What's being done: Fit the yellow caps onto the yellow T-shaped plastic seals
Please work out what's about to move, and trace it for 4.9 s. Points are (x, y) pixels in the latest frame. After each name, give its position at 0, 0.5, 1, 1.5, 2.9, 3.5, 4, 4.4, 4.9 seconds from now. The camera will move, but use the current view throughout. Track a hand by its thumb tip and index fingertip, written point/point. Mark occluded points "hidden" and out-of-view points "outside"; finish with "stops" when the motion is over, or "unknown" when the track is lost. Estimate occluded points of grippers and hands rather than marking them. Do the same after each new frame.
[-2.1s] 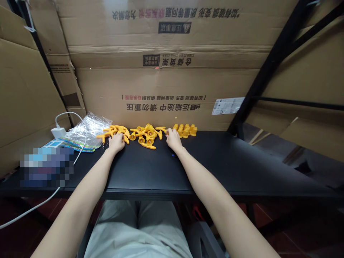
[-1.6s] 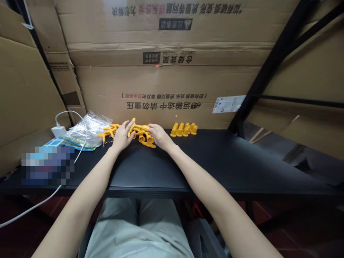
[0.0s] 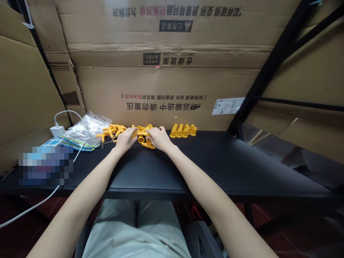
yellow T-shaped corkscrew handle: (133, 132) (134, 134) (133, 132) (135, 136) (116, 127) (115, 128) hidden hidden hidden
yellow flared cap: (145, 133) (147, 131) (147, 132) (148, 131) (192, 134) stops
left hand: (135, 135)/(137, 130) (138, 138)/(138, 133) (135, 136)/(137, 131) (140, 139)/(139, 136) (119, 135)/(121, 127) (121, 136)/(122, 130) (122, 138)/(126, 140) (125, 140)/(128, 140) (125, 137)/(128, 137)
right hand: (147, 136)/(146, 133) (150, 131)/(147, 132) (148, 134)/(146, 132) (151, 130)/(148, 131) (192, 140)/(192, 137) (180, 133)/(182, 132) (162, 137)/(161, 134) (159, 138)/(159, 131) (162, 133)/(161, 132)

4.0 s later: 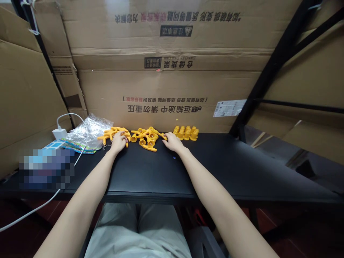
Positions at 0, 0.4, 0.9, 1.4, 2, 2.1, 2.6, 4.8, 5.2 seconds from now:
yellow T-shaped corkscrew handle: (163, 136) (162, 135) (164, 134) (144, 136) (131, 130) (131, 130) (132, 132) (114, 129) (114, 131)
yellow flared cap: (152, 130) (152, 130) (158, 129) (157, 125) (146, 130) (146, 130) (149, 133) (178, 137) (178, 138)
left hand: (124, 141)/(128, 143) (127, 142)/(129, 143) (127, 140)/(129, 139) (145, 140)/(144, 132) (134, 134)/(134, 128) (133, 133)/(134, 128) (134, 136)/(135, 130) (118, 136)/(120, 128) (120, 135)/(121, 131)
right hand: (163, 140)/(163, 136) (160, 141)/(160, 133) (164, 136)/(162, 134) (146, 132)/(148, 131) (150, 126)/(152, 133) (150, 126)/(152, 134) (151, 137)/(149, 131) (174, 140)/(179, 135) (161, 138)/(162, 140)

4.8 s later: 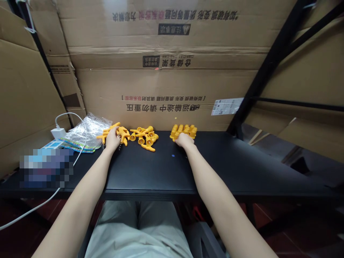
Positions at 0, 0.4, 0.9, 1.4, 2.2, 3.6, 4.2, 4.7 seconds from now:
yellow T-shaped corkscrew handle: hidden hidden hidden hidden (141, 130) (132, 129) (133, 132) (133, 134)
left hand: (117, 135)/(119, 127) (119, 133)/(120, 130) (122, 135)/(123, 133) (122, 135)/(123, 132) (128, 136)/(130, 129) (134, 135)/(136, 127) (135, 136)/(136, 130) (136, 137)/(137, 130)
right hand: (173, 139)/(178, 134) (160, 137)/(161, 139) (145, 146)/(144, 142) (148, 137)/(146, 135) (157, 126)/(158, 129) (150, 135)/(148, 132) (148, 137)/(146, 133) (149, 137)/(147, 134)

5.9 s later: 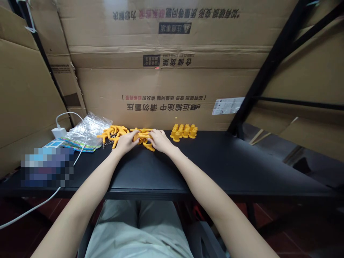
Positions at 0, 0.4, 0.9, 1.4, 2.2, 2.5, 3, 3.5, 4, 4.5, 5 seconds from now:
yellow T-shaped corkscrew handle: (136, 135) (136, 135) (114, 130) (109, 128) (109, 132) (108, 131) hidden hidden hidden hidden hidden
yellow flared cap: (147, 136) (147, 135) (154, 133) (154, 133) (155, 131) (175, 120) (187, 136) (184, 135) stops
yellow T-shaped corkscrew handle: (149, 147) (149, 147) (149, 147) (149, 147) (149, 147) (149, 147) (149, 147) (149, 147) (149, 147) (144, 142) (137, 137)
yellow flared cap: (157, 139) (157, 139) (157, 139) (157, 139) (157, 139) (157, 139) (157, 139) (157, 139) (157, 140) (153, 137) (147, 136)
left hand: (138, 139)/(139, 131) (138, 138)/(139, 132) (120, 132)/(120, 128) (114, 130)/(112, 126) (113, 136)/(117, 130) (116, 133)/(115, 130) (117, 134)/(119, 133) (117, 133)/(117, 130) (118, 132)/(120, 129) (144, 142)/(144, 135) (139, 139)/(139, 132)
right hand: (149, 139)/(148, 137) (152, 138)/(149, 136) (155, 134)/(153, 132) (154, 135)/(153, 132) (155, 133)/(153, 131) (172, 121)/(174, 118) (188, 135)/(190, 133) (184, 134)/(187, 130) (161, 143)/(153, 140) (154, 139)/(150, 139) (151, 138)/(147, 137)

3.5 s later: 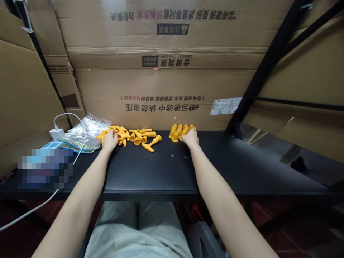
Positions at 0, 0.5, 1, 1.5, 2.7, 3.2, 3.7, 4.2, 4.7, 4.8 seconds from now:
yellow T-shaped corkscrew handle: (148, 147) (148, 147) (142, 143) (136, 137) (135, 132) stops
yellow flared cap: (157, 139) (155, 140) (152, 138) (146, 136) stops
left hand: (116, 134)/(116, 131) (117, 133)/(119, 130) (143, 143)/(143, 135) (138, 140)/(138, 132) (137, 135)/(137, 125) (137, 137)/(136, 128) (136, 139)/(138, 133) (137, 140)/(139, 134) (136, 139)/(136, 127) (135, 140)/(136, 127)
right hand: (183, 134)/(186, 130) (160, 143)/(152, 140) (153, 139)/(149, 139) (150, 138)/(146, 137) (149, 138)/(146, 136) (150, 138)/(148, 136) (148, 139)/(147, 136) stops

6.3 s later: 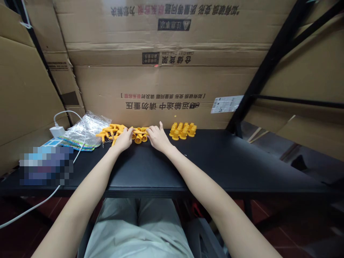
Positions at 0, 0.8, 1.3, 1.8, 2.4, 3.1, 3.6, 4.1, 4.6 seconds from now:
yellow T-shaped corkscrew handle: (128, 132) (112, 135) (112, 140) (114, 143) (115, 144) (110, 144) stops
yellow flared cap: (146, 133) (152, 131) (171, 119) (192, 133) stops
left hand: (132, 133)/(135, 131) (112, 138)/(118, 136) (112, 137)/(117, 136) (113, 137)/(117, 137) (113, 133)/(118, 133) (131, 140)/(135, 135) (127, 139)/(130, 135) (138, 136)/(138, 126) (137, 137)/(138, 129)
right hand: (148, 135)/(146, 132) (151, 133)/(149, 131) (167, 118)/(169, 115) (193, 131)/(196, 130) (194, 131)/(194, 128) (152, 141)/(146, 131) (152, 138)/(150, 132) (153, 136)/(149, 133) (151, 135)/(146, 133)

